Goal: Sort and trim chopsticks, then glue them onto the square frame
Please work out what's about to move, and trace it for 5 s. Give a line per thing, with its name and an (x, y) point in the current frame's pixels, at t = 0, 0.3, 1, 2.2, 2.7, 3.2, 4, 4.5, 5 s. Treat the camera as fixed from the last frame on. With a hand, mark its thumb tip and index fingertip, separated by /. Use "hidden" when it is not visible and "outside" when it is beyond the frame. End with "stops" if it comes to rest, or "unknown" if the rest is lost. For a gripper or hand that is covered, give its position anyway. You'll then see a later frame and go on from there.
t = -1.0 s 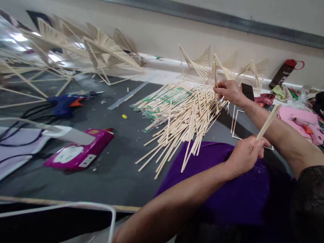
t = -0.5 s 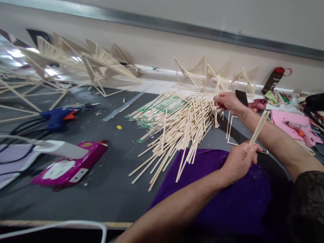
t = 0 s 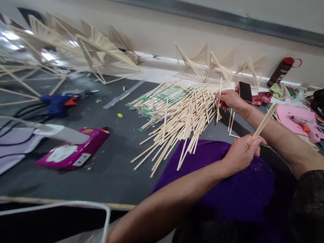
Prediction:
small bundle of wooden chopsticks: (263, 124) (265, 122) (275, 123) (278, 123) (276, 128) (273, 132) (275, 133) (269, 129) (268, 130)
single wooden chopstick: (219, 99) (214, 110) hidden hidden hidden hidden hidden hidden hidden
left hand: (260, 140)/(266, 147) (261, 139)/(267, 146) (265, 142)/(265, 162) (267, 141)/(275, 146) (266, 145)/(273, 151) (266, 146)/(271, 151) (266, 147)/(270, 153) (263, 143)/(268, 149) (263, 144)/(268, 149)
right hand: (217, 98)/(217, 101) (217, 101)/(217, 102) (200, 123)/(185, 123) (190, 94)/(193, 99) (192, 98)/(187, 97) (212, 119)/(212, 122) (215, 120)/(212, 120) (226, 92)/(221, 92) (224, 93)/(221, 94)

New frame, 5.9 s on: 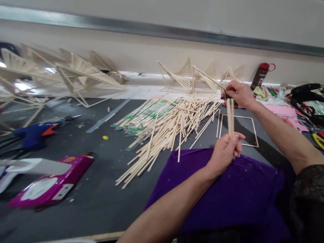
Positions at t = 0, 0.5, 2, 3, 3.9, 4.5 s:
small bundle of wooden chopsticks: (231, 125) (228, 117) (240, 111) (240, 112) (238, 113) (235, 113)
single wooden chopstick: (210, 79) (235, 115) hidden hidden hidden hidden
left hand: (240, 134)/(244, 140) (233, 118)/(239, 119) (250, 121)/(247, 120) (249, 121)/(245, 122) (247, 118)/(245, 121) (241, 115)/(246, 117)
right hand: (228, 91)/(226, 92) (244, 98)/(235, 99) (237, 112)/(239, 114) (237, 111)/(240, 113) (236, 105)/(240, 105) (237, 102)/(242, 104)

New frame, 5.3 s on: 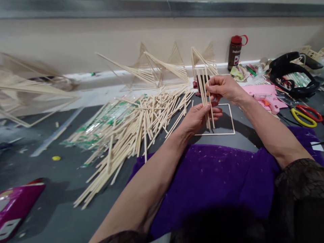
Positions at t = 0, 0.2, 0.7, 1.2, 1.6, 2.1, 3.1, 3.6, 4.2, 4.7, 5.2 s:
small bundle of wooden chopsticks: (204, 100) (205, 98) (204, 98) (205, 101) (205, 100) (203, 99) (191, 93) (218, 133) (223, 135) (219, 130) (214, 126)
single wooden chopstick: (210, 99) hidden hidden hidden hidden (209, 96) (220, 84) (211, 88) (183, 114) (175, 129) (172, 129)
left hand: (212, 103)/(217, 105) (213, 104)/(217, 106) (213, 106)/(216, 107) (213, 108)/(215, 110) (213, 108)/(215, 110) (211, 100)/(217, 102) (204, 97)/(210, 100) (222, 151)/(226, 155) (222, 153)/(230, 156) (218, 150)/(226, 153) (214, 147)/(224, 148)
right hand: (201, 88)/(207, 90) (201, 90)/(206, 90) (201, 97)/(205, 93) (202, 98)/(206, 95) (203, 99)/(207, 97) (204, 88)/(209, 89) (216, 70)/(219, 73) (210, 78)/(216, 82) (184, 102)/(185, 106) (182, 118)/(182, 120) (171, 117)/(172, 120)

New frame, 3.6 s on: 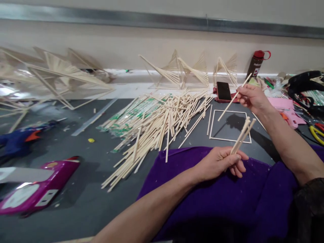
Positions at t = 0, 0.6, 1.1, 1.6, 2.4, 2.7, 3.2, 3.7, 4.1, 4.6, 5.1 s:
small bundle of wooden chopsticks: (240, 139) (245, 142) (243, 136) (239, 132) (235, 131) (220, 126) (218, 92) (222, 100) (226, 102) stops
single wooden chopstick: (235, 97) (204, 117) (193, 129) (191, 129) (191, 78) (240, 78) (237, 96) (238, 98) (241, 94) (243, 95) (235, 101)
single wooden chopstick: hidden hidden hidden hidden (187, 74) (235, 75) (228, 100) (226, 105) (225, 102) (233, 97) (245, 35)
left hand: (245, 157)/(246, 162) (244, 159)/(251, 164) (242, 155)/(248, 159) (239, 152)/(246, 155) (237, 149)/(243, 152) (230, 137)/(234, 139) (230, 93)/(228, 97) (233, 101)/(230, 103) (238, 104)/(234, 108) (239, 107)/(237, 111) (237, 104)/(237, 109)
right hand: (236, 88)/(240, 92) (207, 106)/(208, 110) (201, 119)/(200, 122) (193, 118)/(192, 120) (185, 83)/(183, 85) (231, 76)/(233, 81) (231, 100)/(233, 100) (231, 109)/(233, 108) (232, 107)/(235, 106) (234, 99)/(236, 100) (230, 43)/(239, 49)

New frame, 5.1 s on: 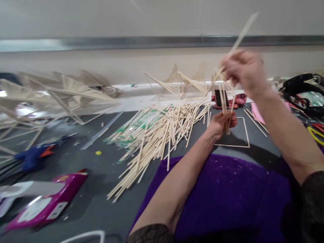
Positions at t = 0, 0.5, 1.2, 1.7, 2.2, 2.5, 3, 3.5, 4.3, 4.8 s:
small bundle of wooden chopsticks: (225, 109) (228, 108) (231, 111) (232, 112) (232, 113) (233, 113) (232, 113) (232, 112) stops
single wooden chopstick: (234, 49) (156, 156) stops
left hand: (234, 110)/(234, 114) (237, 113)/(236, 116) (241, 119)/(238, 121) (242, 121)/(240, 121) (242, 120)/(240, 122) (242, 121)/(240, 121) (239, 121)/(237, 120) (241, 119)/(238, 120) stops
right hand: (220, 59)/(229, 63) (231, 98)/(233, 101) (228, 112)/(231, 112) (230, 115)/(231, 116) (229, 114)/(231, 117) (230, 115)/(232, 117) (229, 113)/(232, 116) (229, 112)/(231, 114) stops

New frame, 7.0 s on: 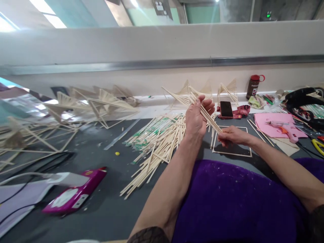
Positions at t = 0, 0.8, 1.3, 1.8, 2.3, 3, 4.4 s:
small bundle of wooden chopsticks: (207, 115) (209, 120) (227, 111) (233, 119) (231, 118) (211, 154) (216, 153)
scissors with red and yellow handles: (318, 144) (318, 144) (318, 144) (318, 144) (318, 144) outside hidden
left hand: (199, 97)/(204, 97) (202, 92)/(208, 102) (232, 111)/(230, 120) (233, 119)/(229, 123) (231, 120)/(228, 124) (235, 150)/(232, 153) (236, 144)/(233, 148)
right hand: (216, 137)/(220, 143) (212, 144)/(215, 150) (235, 114)/(229, 111) (241, 114)/(237, 118) (238, 114)/(234, 117) (317, 129)/(316, 131) unknown

